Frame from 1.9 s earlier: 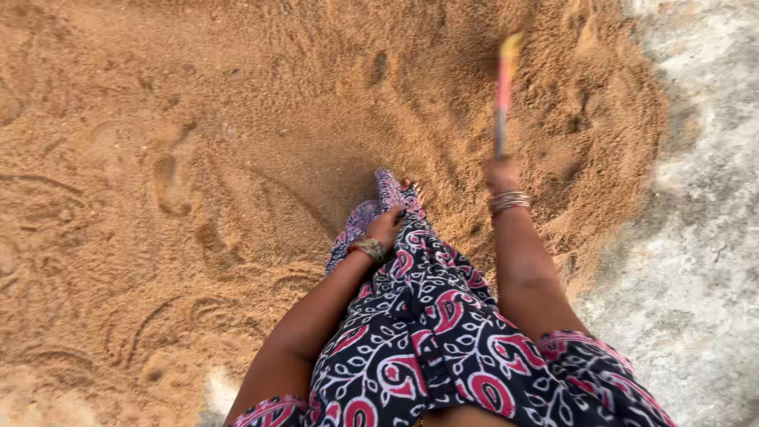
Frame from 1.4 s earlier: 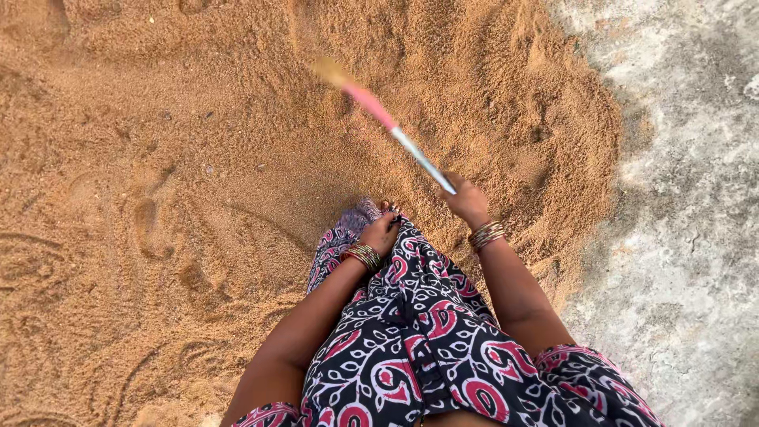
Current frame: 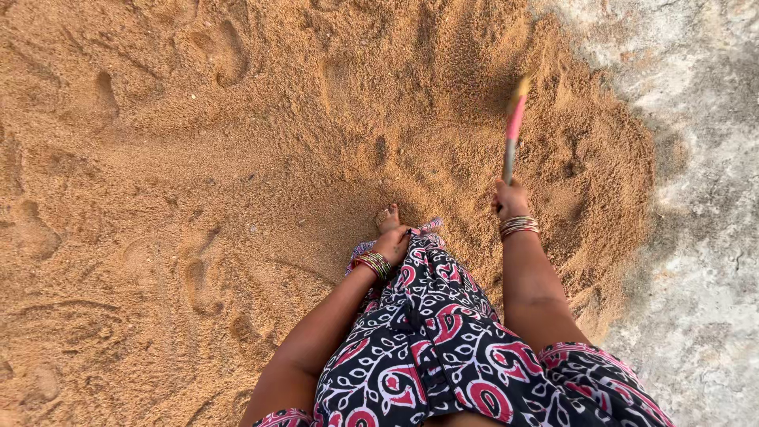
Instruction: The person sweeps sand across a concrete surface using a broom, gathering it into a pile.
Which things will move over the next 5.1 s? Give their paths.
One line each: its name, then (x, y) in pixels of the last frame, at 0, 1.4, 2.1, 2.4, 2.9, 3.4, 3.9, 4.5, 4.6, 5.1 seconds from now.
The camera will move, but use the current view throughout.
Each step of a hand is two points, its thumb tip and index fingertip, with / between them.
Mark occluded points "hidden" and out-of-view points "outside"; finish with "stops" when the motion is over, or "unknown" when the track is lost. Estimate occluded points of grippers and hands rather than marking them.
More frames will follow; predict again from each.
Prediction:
broom with pink and silver handle: (514, 132) (365, 142) (472, 80) (399, 97) (556, 36) (433, 63) (570, 16) (332, 39) outside outside
orange-brown sand: (285, 202) (291, 188) (307, 170) (312, 164) (315, 159) (319, 152) (306, 146) (270, 101) (261, 92) (245, 93)
left hand: (410, 234)/(412, 239) (425, 209)/(429, 206) (441, 162)/(448, 162) (453, 160)/(456, 159) (456, 149)/(464, 151) (466, 142)/(465, 145) (463, 125)/(469, 128) (424, 82)/(424, 77) (418, 78)/(423, 77) (375, 54)/(384, 57)
right hand: (498, 182)/(503, 181) (421, 197)/(424, 182) (477, 141)/(484, 138) (461, 150)/(458, 136) (545, 89)/(550, 90) (485, 120)/(487, 107) (559, 79)/(564, 80) (408, 71)/(411, 61) (408, 45)/(411, 27) (431, 18)/(433, 32)

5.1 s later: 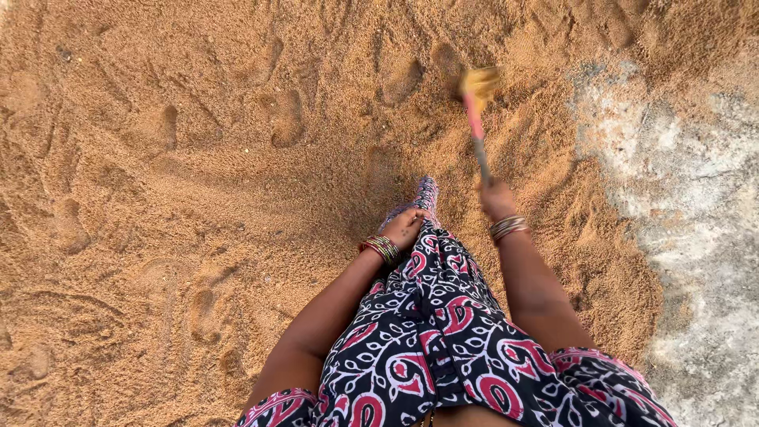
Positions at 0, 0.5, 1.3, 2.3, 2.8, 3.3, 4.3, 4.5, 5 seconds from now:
broom with pink and silver handle: (477, 130) (392, 132) (380, 132) (384, 82) outside (400, 43) (355, 42) outside (377, 23)
orange-brown sand: (296, 202) (292, 196) (303, 177) (328, 138) (327, 125) (330, 120) (288, 110) (286, 103) (280, 100)
left hand: (421, 218)/(429, 217) (429, 209)/(435, 208) (435, 190)/(437, 187) (466, 134)/(465, 131) (453, 124)/(454, 119) (458, 112)/(456, 109) (393, 91)/(399, 91) (378, 92)/(387, 94) (371, 83)/(378, 85)
right hand: (480, 182)/(478, 190) (448, 196)/(451, 179) (427, 182)/(431, 164) (466, 119)/(463, 94) (546, 44)/(553, 37) (482, 80)/(477, 68) (435, 75)/(432, 60) (451, 33)/(459, 20) (411, 75)/(415, 67)

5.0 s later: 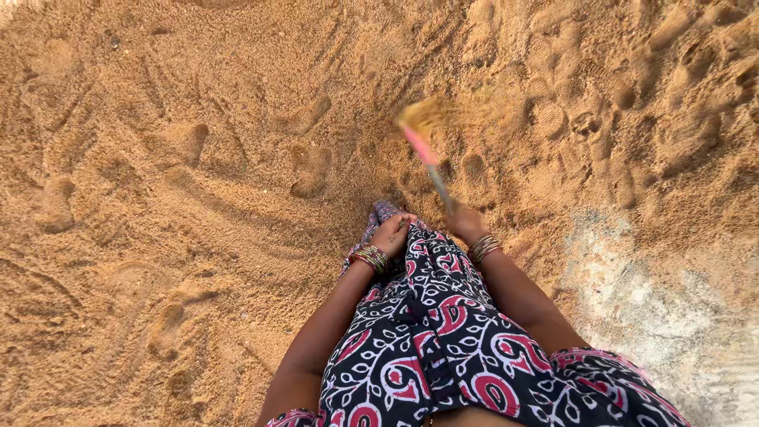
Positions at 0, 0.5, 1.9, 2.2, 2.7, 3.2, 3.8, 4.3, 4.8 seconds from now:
broom with pink and silver handle: (428, 159) (466, 99) (543, 93) (469, 94) (570, 35) (441, 59) outside (400, 56) outside
orange-brown sand: (320, 196) (330, 187) (392, 127) (399, 122) (386, 109) (359, 88) (340, 74) (342, 74) (350, 60)
left hand: (410, 221)/(415, 220) (429, 214)/(433, 213) (504, 158)/(504, 160) (500, 162)/(500, 165) (483, 150)/(487, 152) (459, 118)/(462, 120) (429, 96)/(434, 102) (435, 88)/(440, 95) (451, 73)/(455, 79)
right hand: (445, 215)/(450, 206) (490, 176)/(496, 166) (544, 143)/(545, 149) (508, 155)/(509, 145) (565, 104)/(575, 99) (461, 116)/(467, 106) (507, 51)/(514, 49) (441, 106)/(441, 94) (513, 40)/(520, 32)

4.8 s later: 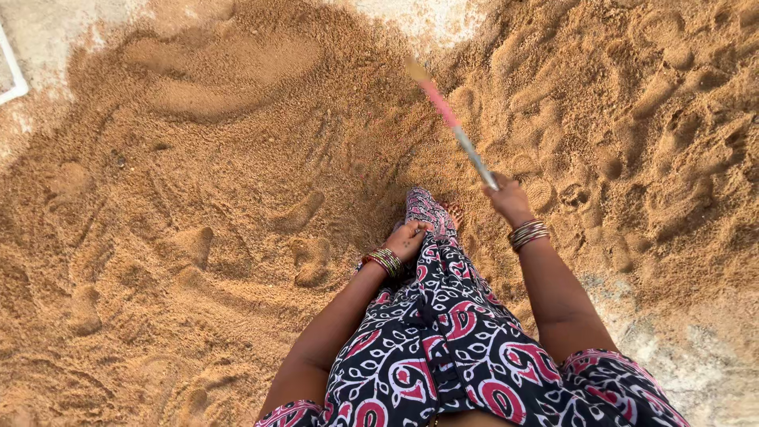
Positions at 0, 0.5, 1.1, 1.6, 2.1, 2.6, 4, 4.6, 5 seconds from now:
broom with pink and silver handle: (451, 121) (427, 155) (531, 87) (406, 142) (476, 96) (309, 162) (364, 56) (408, 42) outside
orange-brown sand: (332, 213) (351, 207) (364, 204) (357, 215) (333, 210) (302, 215) (298, 203) (322, 164) (333, 135)
left hand: (425, 230)/(431, 229) (450, 218)/(455, 217) (469, 208)/(472, 208) (465, 205)/(467, 203) (425, 198)/(430, 196) (377, 197)/(383, 194) (368, 164)/(375, 162) (403, 103)/(406, 106) (422, 79)/(428, 82)
right hand: (483, 189)/(490, 174) (457, 213)/(466, 202) (535, 148)/(542, 136) (467, 182)/(464, 169) (486, 149)/(498, 136) (382, 185)/(378, 165) (419, 103)/(423, 93) (444, 89)/(449, 89) (504, 18)/(509, 10)

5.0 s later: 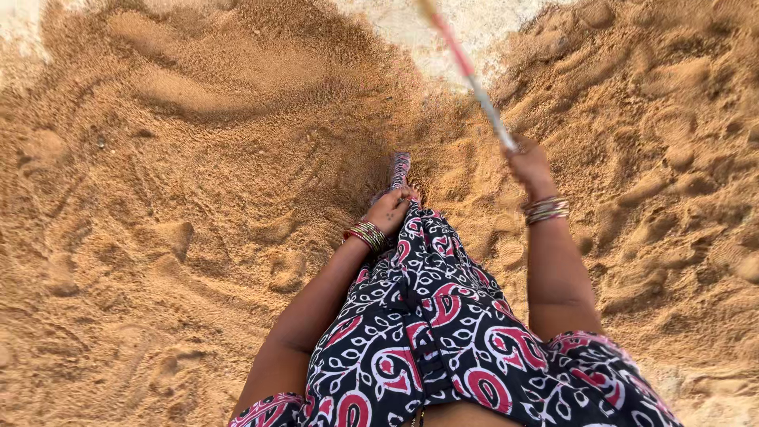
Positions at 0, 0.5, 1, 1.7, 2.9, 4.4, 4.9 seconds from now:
broom with pink and silver handle: (466, 70) (431, 107) (523, 30) (416, 66) outside outside outside
orange-brown sand: (314, 225) (322, 212) (317, 207) (308, 202) (254, 156) (227, 147) (210, 157)
left hand: (409, 199)/(415, 197) (412, 188)/(417, 188) (418, 182)/(422, 182) (418, 175)/(421, 175) (339, 104)/(348, 107) (328, 89)/(337, 92) (319, 78)/(331, 81)
right hand: (503, 153)/(512, 138) (461, 170)/(465, 158) (539, 114)/(547, 103) (494, 138)/(497, 120) (519, 56)/(535, 50) (377, 51)/(383, 44) (394, 17)/(406, 6)

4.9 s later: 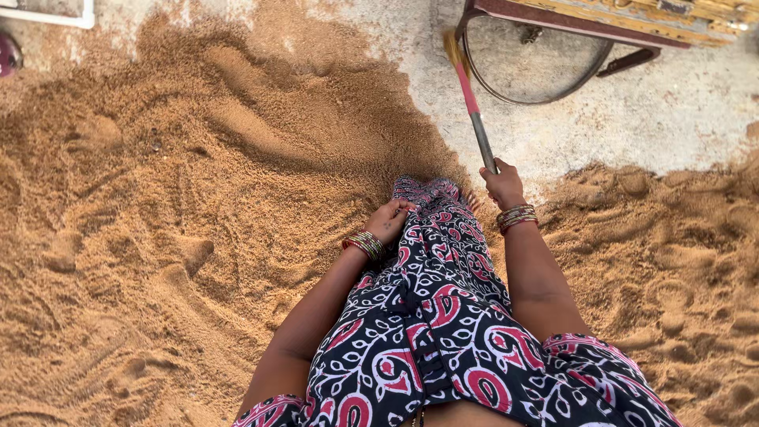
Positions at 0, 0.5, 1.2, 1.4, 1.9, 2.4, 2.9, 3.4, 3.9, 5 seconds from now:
broom with pink and silver handle: (472, 106) (399, 106) (409, 91) (410, 66) (454, 8) (378, 77) outside (351, 53) outside (332, 29)
orange-brown sand: (279, 231) (258, 219) (284, 247) (291, 249) (281, 247) (279, 245) (262, 243) (254, 235) (271, 238) (290, 219)
left hand: (406, 210)/(413, 210) (442, 177)/(446, 175) (480, 148)/(483, 145) (491, 137)/(491, 136) (499, 114)/(499, 113) (465, 107)/(466, 106) (432, 99)/(434, 101) (410, 93)/(413, 94) (399, 96)/(401, 95) (403, 22)/(406, 25)
right hand: (481, 170)/(491, 160) (482, 153)/(478, 135) (495, 114)/(488, 98) (508, 97)/(498, 82) (506, 64)/(507, 53) (465, 93)/(458, 75) (456, 37)/(459, 40) (443, 54)/(433, 42) (432, 25)/(433, 22) outside

